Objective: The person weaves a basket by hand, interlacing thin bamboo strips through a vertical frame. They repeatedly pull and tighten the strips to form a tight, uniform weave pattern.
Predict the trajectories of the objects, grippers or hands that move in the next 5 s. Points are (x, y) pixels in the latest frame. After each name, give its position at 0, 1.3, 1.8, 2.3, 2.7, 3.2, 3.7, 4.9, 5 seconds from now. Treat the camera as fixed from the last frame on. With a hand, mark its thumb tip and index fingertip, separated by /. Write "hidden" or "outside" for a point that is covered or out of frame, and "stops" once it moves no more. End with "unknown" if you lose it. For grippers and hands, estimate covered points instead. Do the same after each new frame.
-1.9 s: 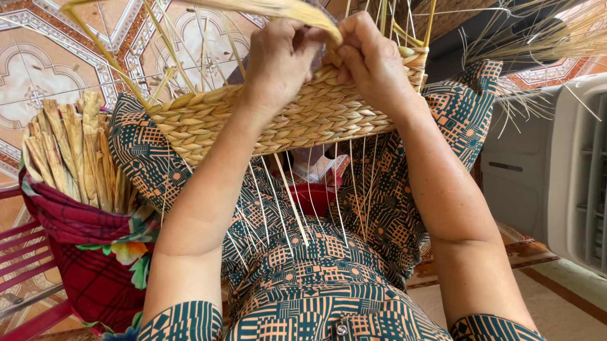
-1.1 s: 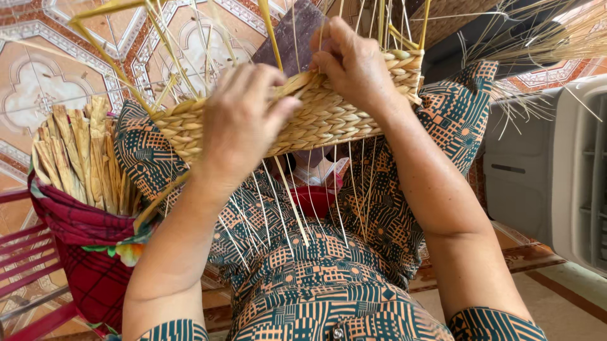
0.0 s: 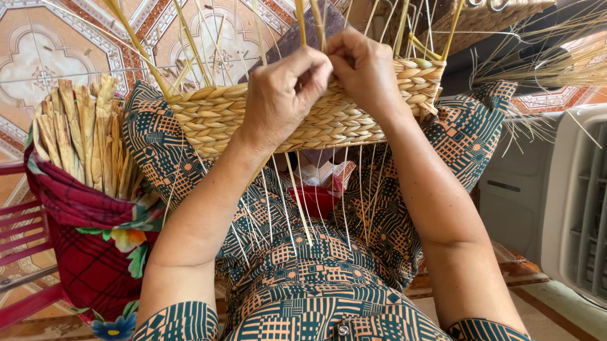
partly woven basket on yellow frame: (303, 102) (346, 89) (350, 85) (318, 99) (311, 101) stops
dried tan weaving strand: (268, 157) (275, 152) (275, 152) (275, 152) (307, 120) (303, 135) (317, 85) (303, 25) (307, 27)
long dried tan weaving strand: hidden hidden (78, 131) (114, 134) (173, 138) (177, 110) (178, 131) (175, 135) (173, 138)
left hand: (326, 65)/(321, 65) (101, 100)/(94, 98) (27, 78)/(25, 79) (169, 79)/(162, 66) (325, 73)/(321, 69) (331, 79)/(324, 76) (299, 110)/(313, 72) (320, 26)/(308, 8) (310, 37)/(303, 17)
right hand: (330, 54)/(332, 50) (514, 51)/(506, 50) (491, 73)/(489, 72) (408, 78)/(404, 68) (343, 59)/(345, 59) (347, 89)/(353, 84) (345, 39)/(348, 41) (316, 52)/(318, 51) (319, 59)/(316, 51)

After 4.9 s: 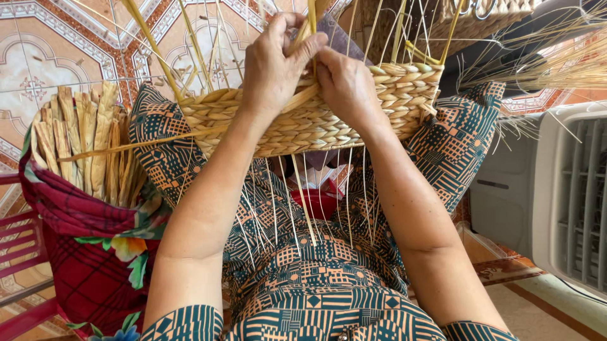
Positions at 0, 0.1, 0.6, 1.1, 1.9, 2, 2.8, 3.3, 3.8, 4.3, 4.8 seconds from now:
dried tan weaving strand: (302, 33) (306, 35) (288, 57) (281, 59) (245, 63) (250, 69) (173, 104) (155, 105) (153, 118) (170, 160) (165, 131)
long dried tan weaving strand: (190, 135) (189, 138) (185, 148) (185, 148) (185, 148) (185, 148) (176, 149) (155, 80) (184, 66) (169, 100) (162, 107)
left hand: (320, 33)/(306, 17) (310, 44)/(303, 26) (268, 79)/(275, 81) (254, 82)/(266, 83) (202, 107)/(209, 103) (214, 116)/(223, 114) (297, 98)/(295, 79) (290, 73)/(283, 74) (301, 32)/(307, 40) (286, 78)/(278, 53) (273, 95)/(286, 75)
right hand: (315, 58)/(316, 57) (317, 64)/(314, 57) (445, 59)/(448, 51) (450, 40)/(452, 32) (445, 45)/(449, 35) (446, 44)/(450, 35) (360, 63)/(354, 54) (304, 76)/(304, 61) (322, 60)/(323, 54) (305, 70)/(305, 68) (313, 53)/(314, 50)

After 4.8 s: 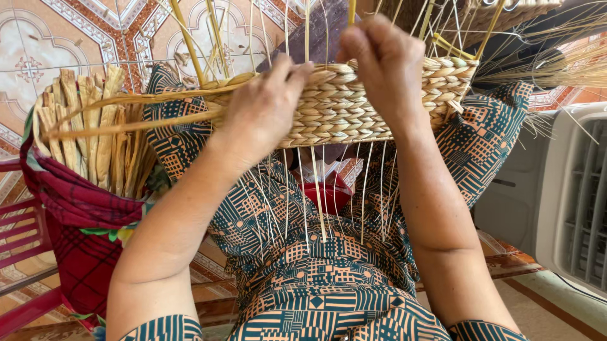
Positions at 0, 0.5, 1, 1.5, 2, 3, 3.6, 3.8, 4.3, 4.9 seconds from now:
dried tan weaving strand: (175, 119) (243, 12) (187, 30) (176, 73) (158, 83) (172, 140) (131, 96) (171, 26) (278, 22) (139, 121)
long dried tan weaving strand: (180, 95) (174, 111) (174, 111) (174, 111) (165, 71) (150, 76) (135, 88) (130, 93) (158, 102) (248, 90)
left hand: (289, 85)/(304, 64) (306, 55)/(310, 56) (286, 67)/(274, 33) (293, 76)/(292, 63) (288, 63)/(283, 55) (263, 74)/(249, 52) (255, 75)/(252, 66) (277, 52)/(263, 54) (272, 38)/(281, 52) (248, 95)/(236, 76)
right hand: (337, 42)/(337, 39) (320, 54)/(325, 48) (308, 59)/(304, 52) (313, 47)/(320, 41) (292, 60)/(293, 47) (293, 54)/(292, 47) (284, 67)/(283, 52) (283, 54)/(288, 49) (288, 44)/(286, 41) (281, 48)/(288, 38)

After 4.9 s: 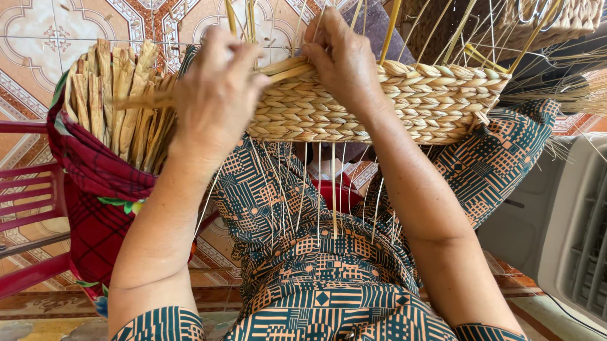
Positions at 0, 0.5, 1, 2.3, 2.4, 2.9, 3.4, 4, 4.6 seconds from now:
dried tan weaving strand: (161, 99) (139, 113) (181, 113) (248, 106) (243, 107) (233, 118) (266, 91) (264, 64) (294, 18)
long dried tan weaving strand: (275, 77) (280, 49) (308, 5) (292, 14) (293, 12) (138, 96) (159, 73) (170, 55) (182, 36)
left hand: (269, 85)/(261, 65) (272, 49)/(261, 44) (304, 15)/(301, 29) outside/(221, 3) outside/(180, 1) (175, 72)/(162, 81) (257, 50)/(247, 42) (260, 63)/(246, 52) (287, 29)/(279, 35)
right hand: (307, 43)/(316, 33) (295, 59)/(295, 44) (313, 43)/(314, 38) (303, 38)/(299, 35) (304, 38)/(301, 35) (293, 35)/(288, 31) (291, 53)/(291, 44) (278, 57)/(280, 47) (293, 38)/(294, 31)

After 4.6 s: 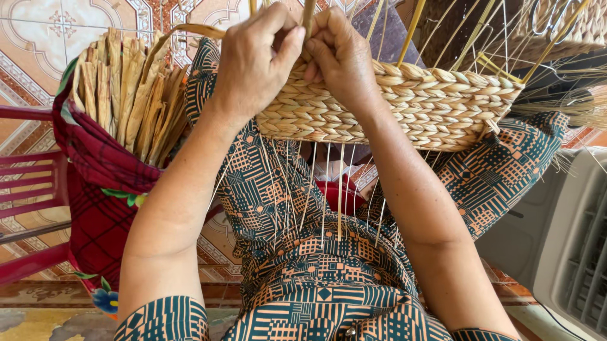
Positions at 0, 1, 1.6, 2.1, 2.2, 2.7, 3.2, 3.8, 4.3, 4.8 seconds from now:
dried tan weaving strand: (308, 17) hidden hidden hidden hidden hidden (276, 13) (223, 38) (203, 31) (202, 11)
long dried tan weaving strand: (194, 29) (190, 79) (222, 68) (250, 58) (255, 56) (252, 65) (247, 74) (253, 82) (220, 89) (180, 44)
left hand: (302, 28)/(293, 33) (263, 68)/(262, 55) (277, 27)/(284, 23) (257, 50)/(236, 13) (261, 62)/(235, 33) (261, 97)/(256, 60) (243, 27)/(246, 23) (217, 3)/outside (275, 107)/(258, 82) (256, 43)/(252, 40)
right hand: (305, 38)/(307, 31) (304, 33)/(307, 36) (292, 41)/(291, 32) (279, 48)/(276, 43) (280, 52)/(280, 44) (292, 25)/(290, 24) (283, 38)/(288, 18) (268, 26)/(260, 21) (239, 43)/(254, 27) (211, 22)/(222, 14)

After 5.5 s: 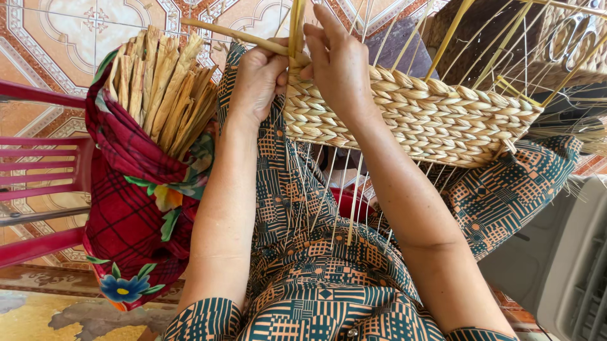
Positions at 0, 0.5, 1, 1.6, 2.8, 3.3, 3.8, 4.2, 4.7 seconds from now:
dried tan weaving strand: (242, 37) (238, 57) (325, 81) (335, 25) hidden (345, 82) stops
long dried tan weaving strand: (278, 36) (321, 30) (310, 137) (289, 147) (314, 65) (455, 108) (406, 88) (419, 91) hidden
left hand: (298, 42)/(310, 31) (292, 50)/(287, 37) (294, 62)/(302, 58) (307, 45)/(309, 41) (313, 47)/(316, 38) (324, 55)/(331, 51) (285, 34)/(288, 18) (165, 82)/(155, 81) (156, 59)/(149, 61)
right hand: (304, 30)/outside (326, 74)/(324, 40) (321, 133)/(307, 140) (309, 62)/(307, 52) (339, 38)/(333, 32) (367, 67)/(372, 50) (420, 99)/(429, 90) (486, 113)/(484, 108) (493, 108)/(508, 100)

